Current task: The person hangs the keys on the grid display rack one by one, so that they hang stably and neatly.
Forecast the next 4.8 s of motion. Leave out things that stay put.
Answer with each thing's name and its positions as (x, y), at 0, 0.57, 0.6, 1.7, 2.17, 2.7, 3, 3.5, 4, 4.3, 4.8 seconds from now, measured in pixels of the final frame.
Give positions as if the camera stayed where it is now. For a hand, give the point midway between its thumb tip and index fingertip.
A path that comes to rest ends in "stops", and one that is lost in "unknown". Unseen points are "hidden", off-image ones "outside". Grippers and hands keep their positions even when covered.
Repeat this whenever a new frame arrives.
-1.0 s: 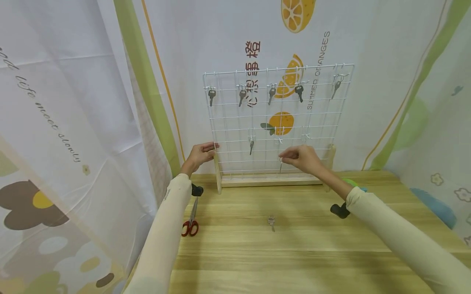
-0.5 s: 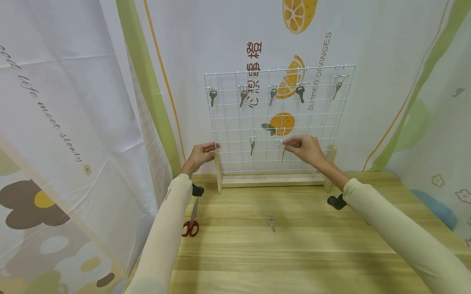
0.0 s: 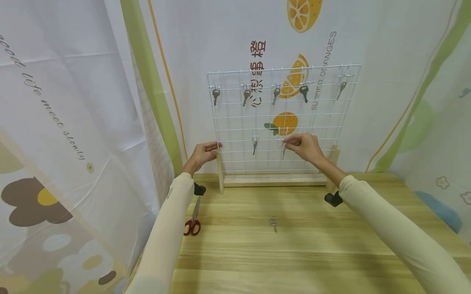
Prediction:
small silver key: (274, 224) (274, 224) (274, 224) (274, 224) (274, 224) (274, 224) (274, 224) (274, 224) (274, 222) (277, 224) (282, 216)
right hand: (286, 144) (284, 143) (284, 142) (289, 146) (288, 163) (282, 191) (279, 200) (275, 215) (273, 219) (275, 218) (283, 209)

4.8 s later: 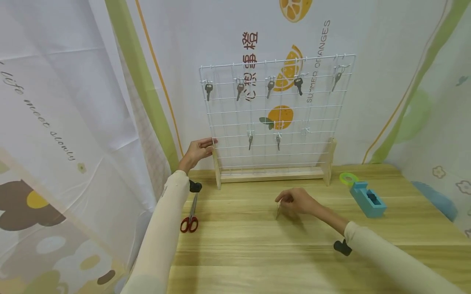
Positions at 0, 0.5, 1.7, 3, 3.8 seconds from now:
small silver key: (278, 211) (293, 195) (316, 145) (305, 139) (306, 139)
right hand: (280, 204) (294, 190) (318, 137) (309, 132) (313, 132)

